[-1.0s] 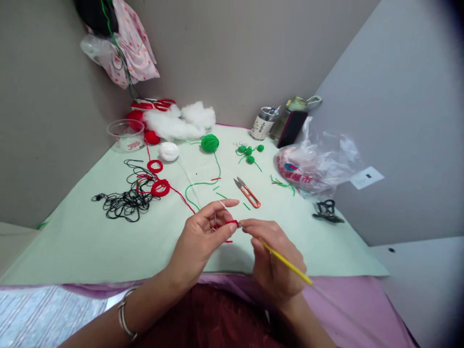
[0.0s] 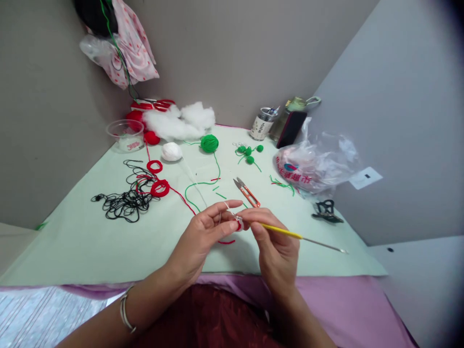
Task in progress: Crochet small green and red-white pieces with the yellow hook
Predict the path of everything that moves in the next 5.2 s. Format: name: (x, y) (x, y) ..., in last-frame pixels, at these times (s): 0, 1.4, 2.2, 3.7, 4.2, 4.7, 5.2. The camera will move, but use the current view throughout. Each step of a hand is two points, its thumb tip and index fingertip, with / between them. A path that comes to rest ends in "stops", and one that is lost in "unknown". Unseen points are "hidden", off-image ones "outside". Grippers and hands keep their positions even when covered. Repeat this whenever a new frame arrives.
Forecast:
yellow crochet hook: (286, 232) (289, 254) (297, 234) (276, 251) (286, 215) (299, 232) (289, 238)
red-and-white crochet piece: (239, 224) (232, 226) (230, 219) (236, 223) (236, 227) (232, 222) (230, 221)
right hand: (255, 220)/(245, 220) (252, 237)/(240, 229) (263, 223)/(253, 219) (250, 228)/(241, 220) (270, 214)/(255, 220) (265, 224)/(251, 222) (254, 225)/(246, 218)

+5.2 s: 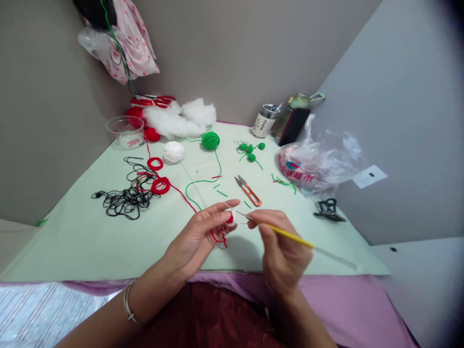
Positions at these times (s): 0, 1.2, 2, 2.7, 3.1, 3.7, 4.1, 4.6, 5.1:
yellow crochet hook: (291, 237) (294, 227) (285, 217) (281, 222) (294, 221) (287, 233) (292, 217) (287, 214) (265, 270)
red-and-white crochet piece: (231, 218) (234, 222) (237, 224) (240, 224) (233, 225) (235, 223) (229, 218) (234, 226) (230, 224)
left hand: (236, 213)/(239, 203) (238, 217)/(238, 200) (239, 217)/(241, 202) (245, 223)/(241, 201) (238, 217)/(239, 200) (243, 221)/(242, 204) (233, 213)/(235, 201) (239, 219)/(238, 205) (237, 220)/(235, 199)
right hand: (256, 223)/(247, 216) (263, 219)/(250, 219) (260, 213)/(248, 213) (255, 216)/(243, 217) (266, 218)/(251, 217) (252, 220)/(239, 220) (265, 213)/(252, 213) (267, 212)/(252, 216) (238, 235)/(229, 225)

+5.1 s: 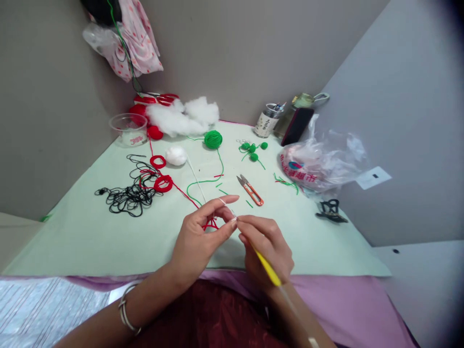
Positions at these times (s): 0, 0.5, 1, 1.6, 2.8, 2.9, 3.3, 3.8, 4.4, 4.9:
yellow crochet hook: (269, 270) (287, 229) (287, 222) (300, 224) (292, 238) (290, 222) (296, 220) (302, 245) (272, 276) (263, 273)
red-and-white crochet piece: (233, 223) (239, 223) (236, 224) (234, 223) (242, 228) (245, 226) (238, 226) (235, 223) (233, 222) (236, 225)
left hand: (241, 220)/(239, 198) (244, 220)/(243, 202) (241, 216)/(241, 199) (243, 215)/(238, 214) (248, 224)/(239, 193) (246, 221)/(240, 195) (243, 220)/(238, 196) (239, 220)/(235, 199) (240, 218)/(231, 191) (240, 219)/(238, 197)
right hand: (241, 235)/(233, 224) (254, 217)/(244, 216) (259, 215)/(252, 214) (274, 217)/(260, 220) (258, 224)/(246, 222) (267, 216)/(254, 218) (271, 217)/(257, 218) (262, 232)/(250, 231) (242, 237)/(232, 230) (242, 233)/(232, 228)

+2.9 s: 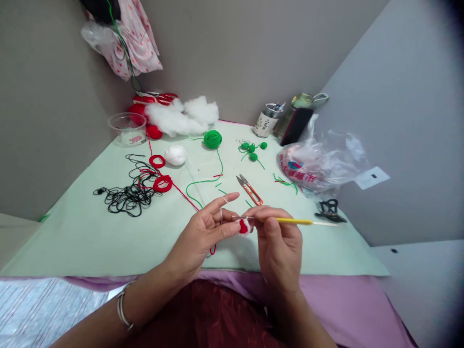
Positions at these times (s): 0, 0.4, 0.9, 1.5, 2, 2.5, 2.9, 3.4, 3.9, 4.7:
yellow crochet hook: (290, 221) (296, 220) (302, 245) (272, 276) (262, 273) (282, 240) (280, 224) (280, 234) (316, 209) (315, 244)
red-and-white crochet piece: (244, 226) (238, 225) (235, 223) (233, 222) (235, 224) (235, 221) (240, 222) (236, 220) (301, 245) (322, 299)
green yarn strand: (194, 182) (194, 182) (194, 182) (194, 182) (194, 182) (194, 182) (194, 182) (194, 182) (194, 182) (208, 193)
left hand: (246, 220)/(240, 195) (243, 219)/(238, 195) (239, 220)/(235, 198) (240, 218)/(231, 191) (240, 219)/(238, 196) (244, 219)/(239, 195) (241, 216)/(240, 198) (241, 213)/(238, 194) (207, 195)/(205, 205) (202, 200)/(208, 205)
right hand: (267, 216)/(254, 217) (271, 217)/(257, 218) (262, 232)/(250, 230) (242, 237)/(232, 229) (242, 233)/(231, 228) (247, 224)/(239, 219) (254, 215)/(244, 215) (249, 220)/(238, 217) (309, 216)/(299, 231) (323, 267)/(307, 284)

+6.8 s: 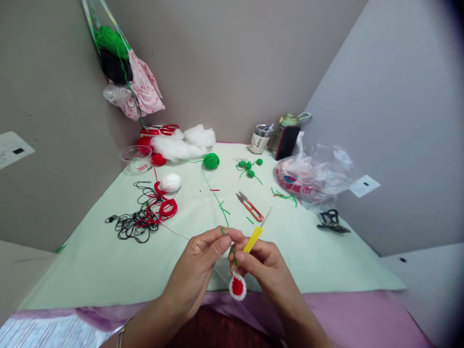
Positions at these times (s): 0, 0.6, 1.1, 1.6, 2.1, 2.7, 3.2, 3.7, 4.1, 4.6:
yellow crochet hook: (252, 241) (288, 265) (271, 311) (278, 255) (287, 259) (286, 261) (273, 244) (272, 247) (263, 233) (267, 239)
red-and-white crochet piece: (237, 286) (243, 261) (235, 256) (239, 255) (228, 245) (227, 244) (226, 246) (240, 246) (246, 244) (244, 245)
green yarn strand: (225, 220) (220, 224) (222, 229) (222, 227) (217, 223) stops
left hand: (234, 235)/(243, 242) (250, 246)/(242, 217) (228, 237)/(241, 224) (243, 248)/(240, 220) (234, 238)/(234, 219) (235, 241)/(236, 222) (238, 246)/(230, 215) (235, 241)/(235, 220) (248, 243)/(244, 220) (242, 248)/(240, 224)
right hand: (233, 252)/(230, 261) (251, 251)/(243, 250) (251, 264)/(238, 255) (249, 248)/(244, 247) (256, 247)/(250, 243) (253, 246)/(244, 240) (242, 237)/(236, 235) (244, 237)/(242, 235) (248, 233)/(245, 230) unknown

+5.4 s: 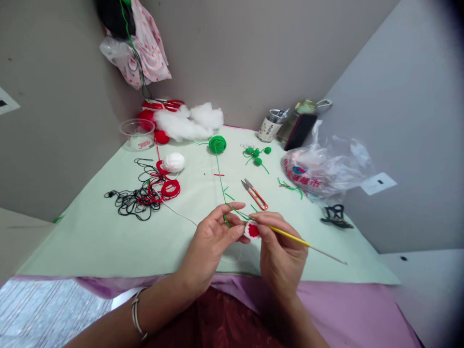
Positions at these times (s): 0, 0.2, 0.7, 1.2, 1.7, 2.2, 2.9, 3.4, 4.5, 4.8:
yellow crochet hook: (291, 238) (295, 244) (293, 250) (292, 221) (312, 247) (309, 265) (305, 253) (286, 235) (271, 224) (286, 233)
red-and-white crochet piece: (252, 231) (252, 232) (251, 233) (243, 235) (241, 235) (240, 232) (238, 228) (246, 231) (259, 242) (250, 238)
left hand: (250, 223)/(245, 206) (248, 225)/(244, 208) (250, 230)/(246, 211) (246, 227)/(243, 210) (245, 229)/(243, 213) (244, 228)/(239, 213) (242, 225)/(236, 213) (248, 228)/(241, 211) (241, 227)/(244, 215) (233, 225)/(244, 216)
right hand: (257, 222)/(258, 221) (257, 224)/(258, 222) (255, 227)/(255, 224) (275, 220)/(265, 224) (272, 236)/(262, 237) (263, 242)/(254, 241) (263, 236)/(252, 236) (253, 225)/(250, 224) (259, 231)/(258, 235) (250, 231)/(249, 231)

